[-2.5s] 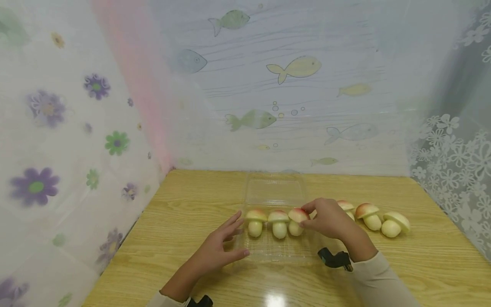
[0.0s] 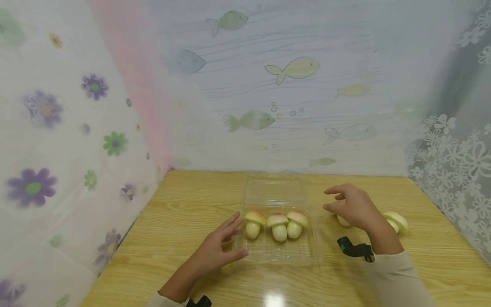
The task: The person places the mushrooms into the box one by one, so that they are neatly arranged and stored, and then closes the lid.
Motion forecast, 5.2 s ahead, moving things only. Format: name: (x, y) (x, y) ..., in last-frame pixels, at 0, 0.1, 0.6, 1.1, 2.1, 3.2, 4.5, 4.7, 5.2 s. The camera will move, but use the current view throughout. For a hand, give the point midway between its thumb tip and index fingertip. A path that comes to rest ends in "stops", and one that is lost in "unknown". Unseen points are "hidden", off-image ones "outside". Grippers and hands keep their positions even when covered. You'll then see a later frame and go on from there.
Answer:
cream toy mushroom with pink-tipped cap: (343, 219) (343, 219) (343, 219) (343, 219) (341, 219) (336, 213) (320, 208) (315, 206) (301, 207)
right hand: (320, 199) (322, 198) (332, 196) (333, 203) (335, 206) (334, 201) (322, 195) (318, 195) (306, 196)

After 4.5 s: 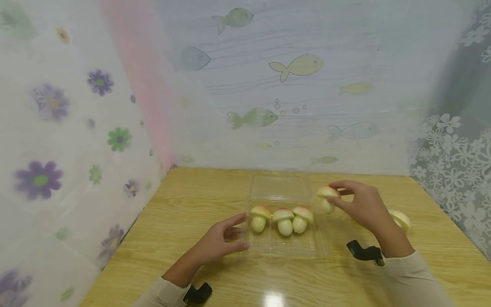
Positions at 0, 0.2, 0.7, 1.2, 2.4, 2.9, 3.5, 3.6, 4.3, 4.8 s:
cream toy mushroom with pink-tipped cap: (328, 200) (324, 199) (311, 199) (296, 205) (271, 223) (265, 231) (262, 235) stops
right hand: (326, 193) (321, 192) (309, 193) (294, 199) (268, 217) (264, 227) (261, 232) stops

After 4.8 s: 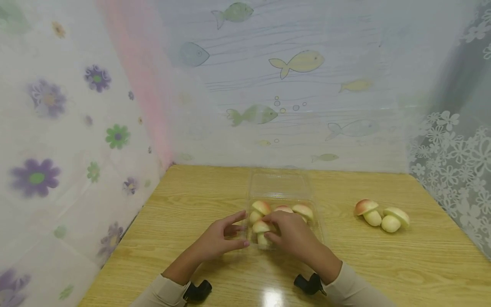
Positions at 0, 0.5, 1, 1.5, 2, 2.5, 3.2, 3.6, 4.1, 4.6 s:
right hand: (262, 228) (262, 228) (264, 227) (269, 221) (285, 214) (309, 201) (350, 188) (364, 193) (361, 202) (361, 205)

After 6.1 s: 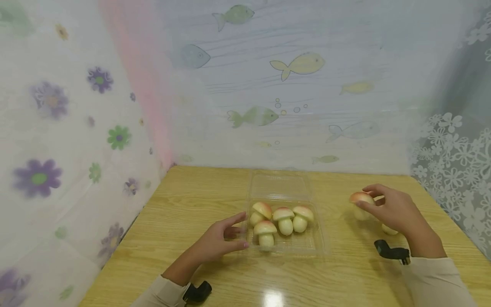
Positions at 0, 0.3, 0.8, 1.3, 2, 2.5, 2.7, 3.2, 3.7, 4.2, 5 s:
cream toy mushroom with red cap: (361, 204) (357, 202) (348, 200) (338, 202) (317, 210) (309, 216) (306, 218) (298, 226) (292, 231) (290, 237) (290, 237)
right hand: (355, 196) (352, 195) (344, 195) (333, 197) (314, 204) (304, 210) (301, 213) (293, 220) (288, 227) (286, 234) (285, 232)

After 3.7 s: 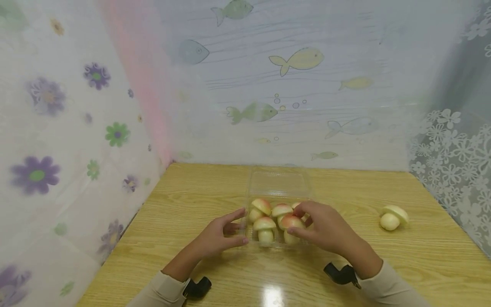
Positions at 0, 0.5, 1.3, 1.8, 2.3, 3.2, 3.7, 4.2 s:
right hand: (287, 224) (285, 231) (284, 229) (285, 227) (290, 221) (340, 194) (373, 191) (389, 199)

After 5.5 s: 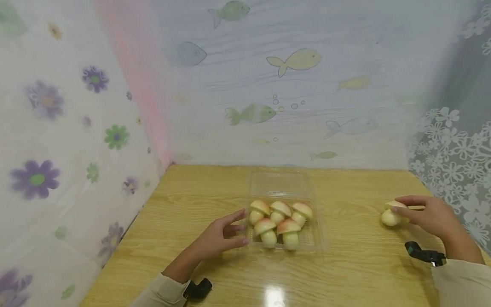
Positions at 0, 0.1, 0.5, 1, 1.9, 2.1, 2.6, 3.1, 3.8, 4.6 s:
cream toy mushroom with pale yellow cap: (393, 213) (392, 212) (389, 207) (385, 202) (365, 199) (361, 201) (347, 203) (330, 210) (317, 218) (308, 228)
right hand: (393, 203) (392, 202) (388, 198) (382, 194) (362, 194) (358, 195) (343, 198) (327, 206) (314, 215) (304, 226)

